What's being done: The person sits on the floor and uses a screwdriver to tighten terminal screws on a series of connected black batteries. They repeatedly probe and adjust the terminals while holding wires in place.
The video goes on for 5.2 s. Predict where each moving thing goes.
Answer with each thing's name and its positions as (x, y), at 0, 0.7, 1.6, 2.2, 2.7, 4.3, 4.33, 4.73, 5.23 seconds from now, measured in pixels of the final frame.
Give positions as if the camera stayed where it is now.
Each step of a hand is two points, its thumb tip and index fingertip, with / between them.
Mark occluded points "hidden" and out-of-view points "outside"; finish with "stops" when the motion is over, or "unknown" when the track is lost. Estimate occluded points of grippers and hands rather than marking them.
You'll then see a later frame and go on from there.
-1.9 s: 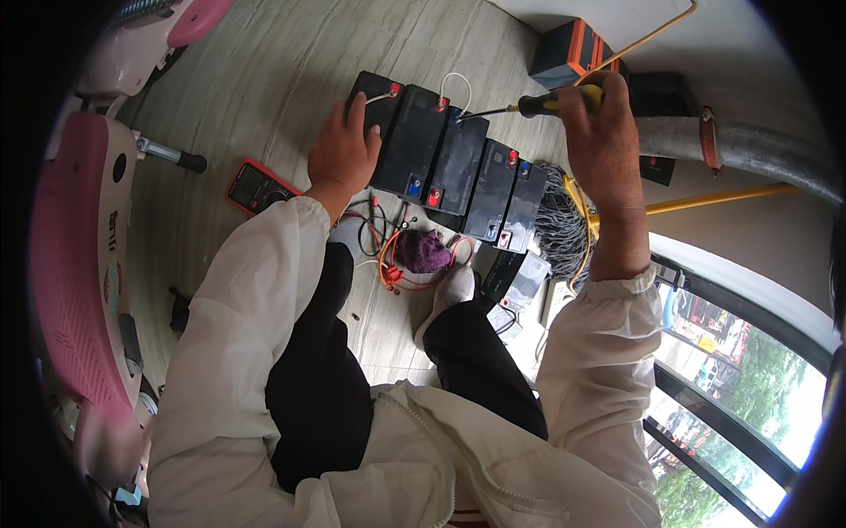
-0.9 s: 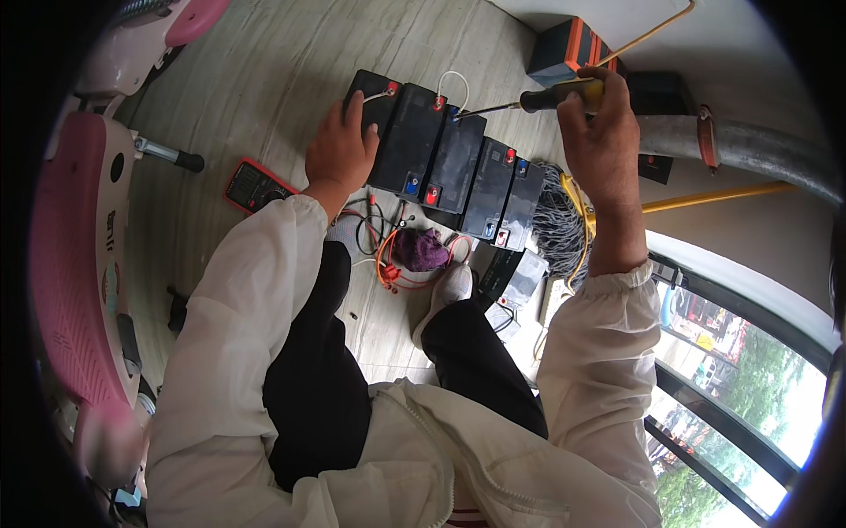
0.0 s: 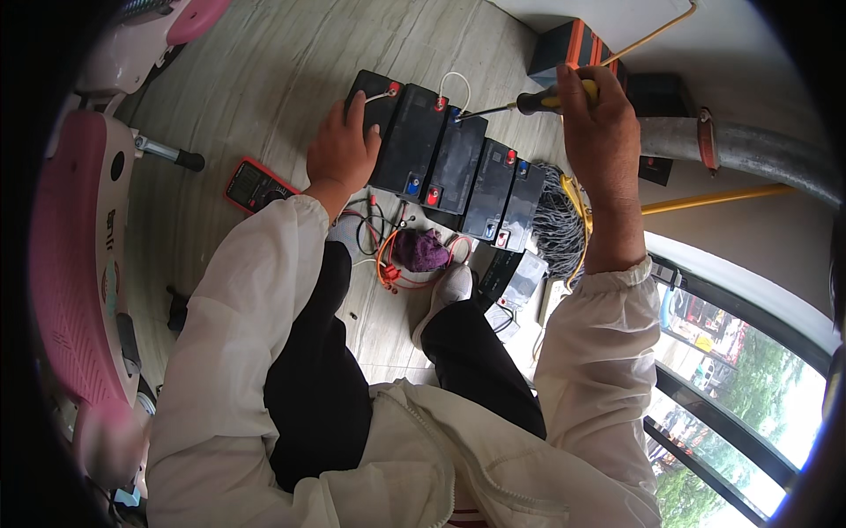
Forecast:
right hand: (559, 76)/(574, 83) (566, 81)/(580, 82) (559, 88)/(587, 84) (559, 92)/(584, 87) (560, 96)/(584, 91) (564, 87)/(584, 84) stops

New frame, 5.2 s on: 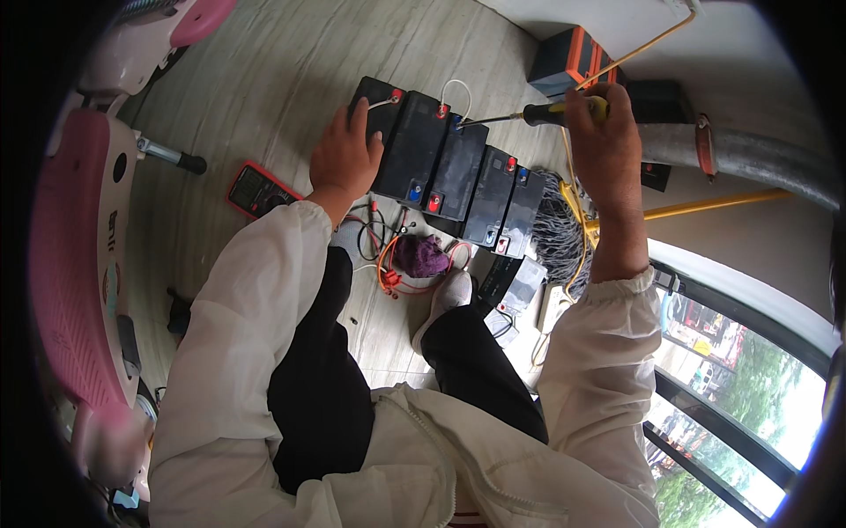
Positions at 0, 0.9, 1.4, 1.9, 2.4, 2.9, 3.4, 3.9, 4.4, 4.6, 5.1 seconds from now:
right hand: (562, 94)/(590, 94) (560, 97)/(580, 89) (556, 99)/(572, 96) (554, 95)/(581, 90) (553, 102)/(579, 94) (569, 108)/(588, 91) (567, 101)/(584, 92) stops

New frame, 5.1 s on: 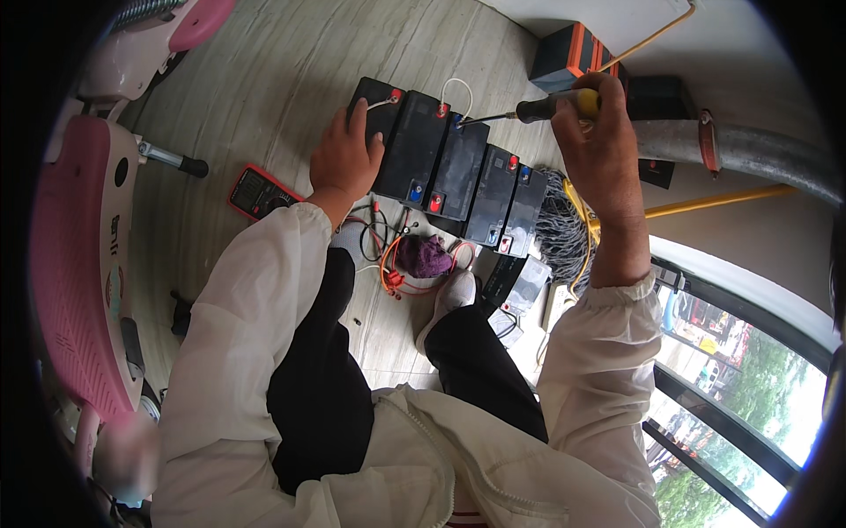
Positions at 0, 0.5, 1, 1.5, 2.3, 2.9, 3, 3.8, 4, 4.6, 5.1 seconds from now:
left hand: (377, 136)/(361, 101) (375, 135)/(361, 100) (375, 137)/(359, 101) (374, 137)/(359, 102) (375, 141)/(360, 104) (443, 139)/(442, 122) (450, 135)/(447, 121) (456, 132)/(451, 125) unknown
right hand: (556, 99)/(578, 88) (569, 102)/(588, 102) (564, 112)/(581, 102) (555, 109)/(578, 106) (552, 115)/(572, 109) (563, 112)/(583, 108) (560, 122)/(579, 115) (559, 126)/(578, 114) (563, 119)/(582, 111) (557, 127)/(576, 113) (557, 128)/(576, 102)

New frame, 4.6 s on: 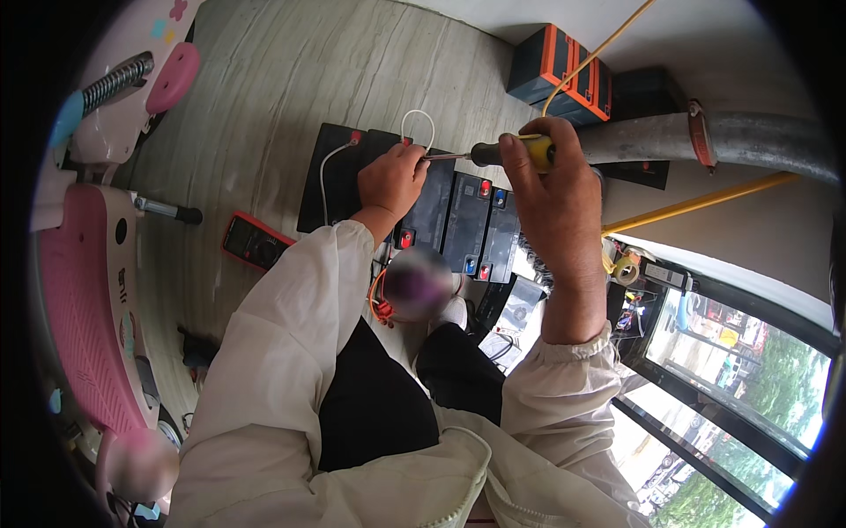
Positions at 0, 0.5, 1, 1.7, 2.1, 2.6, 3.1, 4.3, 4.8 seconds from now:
yellow and black screwdriver: (485, 154) (479, 153) (477, 154) (486, 151) (491, 149) (483, 147) (479, 147) (471, 140) (468, 137)
left hand: (426, 163)/(420, 156) (426, 162)/(421, 153) (426, 161)/(419, 154) (433, 157)/(423, 151) (433, 157)/(425, 151) (427, 159)/(421, 154) (424, 159)/(420, 154) (338, 158)/(318, 151) (342, 158)/(320, 149)
right hand: (504, 157)/(526, 136) (499, 161)/(517, 127) (503, 165)/(512, 128) (517, 166)/(528, 123) (525, 164)/(537, 122) (508, 157)/(518, 117) (507, 159)/(512, 118) (486, 122)/(510, 110) (485, 120)/(507, 102)

